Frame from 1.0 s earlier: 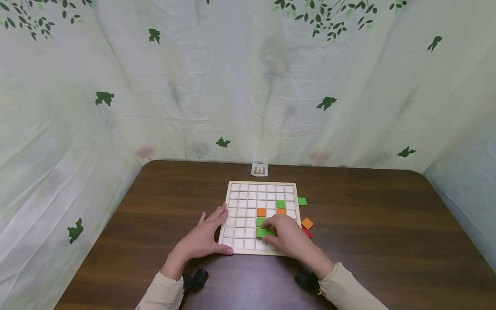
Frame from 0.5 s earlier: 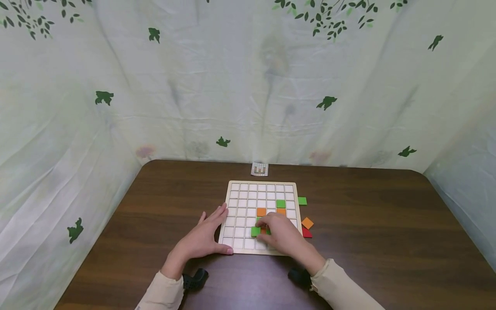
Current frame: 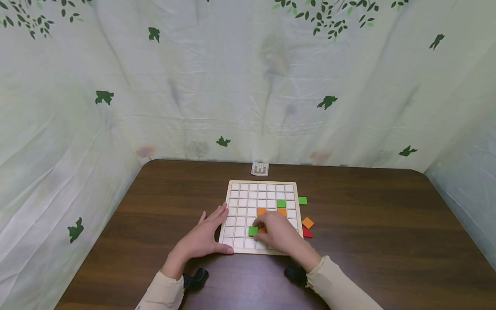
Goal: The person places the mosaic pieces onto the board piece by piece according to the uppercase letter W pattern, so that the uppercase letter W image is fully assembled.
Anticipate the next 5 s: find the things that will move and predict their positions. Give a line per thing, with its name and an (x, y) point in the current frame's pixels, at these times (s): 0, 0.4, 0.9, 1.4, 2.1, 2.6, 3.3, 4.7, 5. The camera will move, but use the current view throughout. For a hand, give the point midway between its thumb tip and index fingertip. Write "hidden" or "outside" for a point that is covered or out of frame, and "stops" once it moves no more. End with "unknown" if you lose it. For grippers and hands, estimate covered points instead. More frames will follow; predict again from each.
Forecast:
red quarter-circle tile: (308, 233) (308, 233) (308, 233) (308, 233) (307, 233) (307, 232) (308, 233) (304, 229) (293, 227)
right hand: (246, 232) (244, 233) (243, 232) (253, 228) (289, 224) (299, 231) (299, 235) (295, 232) (284, 230)

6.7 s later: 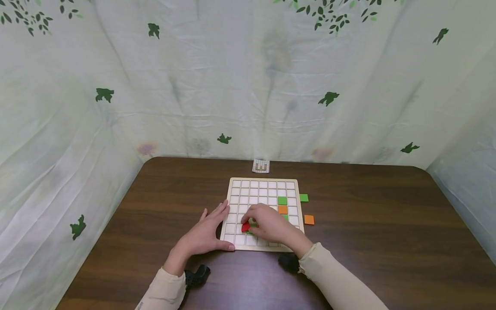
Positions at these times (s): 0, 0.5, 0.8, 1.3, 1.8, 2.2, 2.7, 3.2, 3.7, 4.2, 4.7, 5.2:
right hand: (238, 227) (233, 227) (233, 226) (231, 229) (232, 228) (233, 227) (242, 220) (274, 211) (294, 212) (305, 227) (304, 248) (305, 255)

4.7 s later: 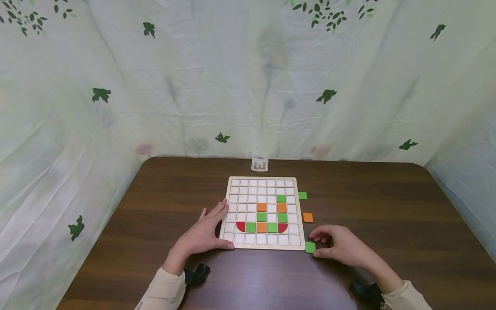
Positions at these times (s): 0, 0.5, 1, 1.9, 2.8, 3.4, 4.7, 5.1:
green square tile: (310, 247) (311, 250) (312, 248) (297, 226) (268, 222) (257, 219) (243, 216) (241, 216)
right hand: (303, 246) (304, 253) (306, 249) (290, 228) (263, 223) (251, 220) (237, 216) (235, 216)

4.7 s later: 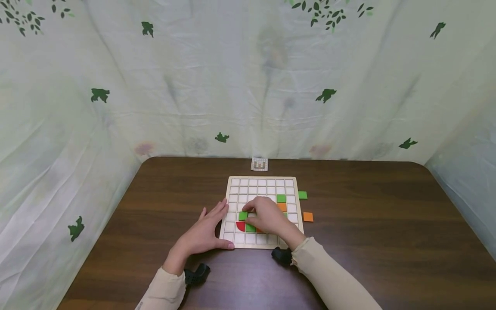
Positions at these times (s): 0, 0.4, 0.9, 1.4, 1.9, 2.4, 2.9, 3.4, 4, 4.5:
right hand: (237, 215) (235, 216) (235, 215) (253, 211) (278, 208) (294, 210) (300, 212) (301, 215) stops

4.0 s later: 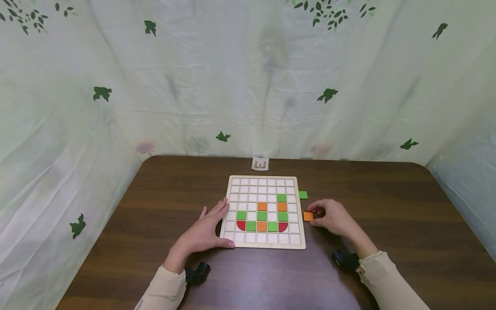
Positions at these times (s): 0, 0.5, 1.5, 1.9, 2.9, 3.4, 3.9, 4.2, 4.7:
orange square tile: (308, 216) (308, 216) (292, 208) (284, 208) (262, 207) (252, 206) (247, 205) (244, 205) (242, 206)
right hand: (301, 218) (301, 217) (286, 210) (277, 209) (254, 208) (245, 207) (239, 206) stops

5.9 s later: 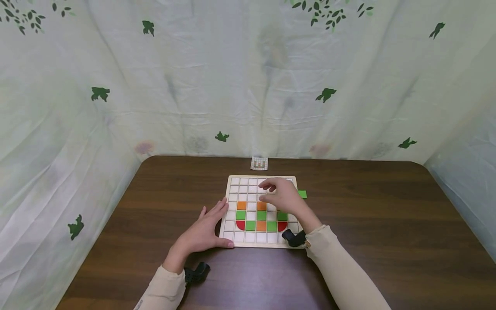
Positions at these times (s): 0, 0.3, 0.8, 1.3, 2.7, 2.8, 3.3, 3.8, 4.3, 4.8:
green square tile: (303, 194) (303, 194) (303, 194) (302, 194) (305, 192) (304, 191) (298, 189) (287, 190) (273, 193) (264, 196)
right hand: (252, 192) (266, 190) (288, 188) (296, 189) (298, 191) (299, 190) (292, 189) (281, 191) (266, 194) (257, 196)

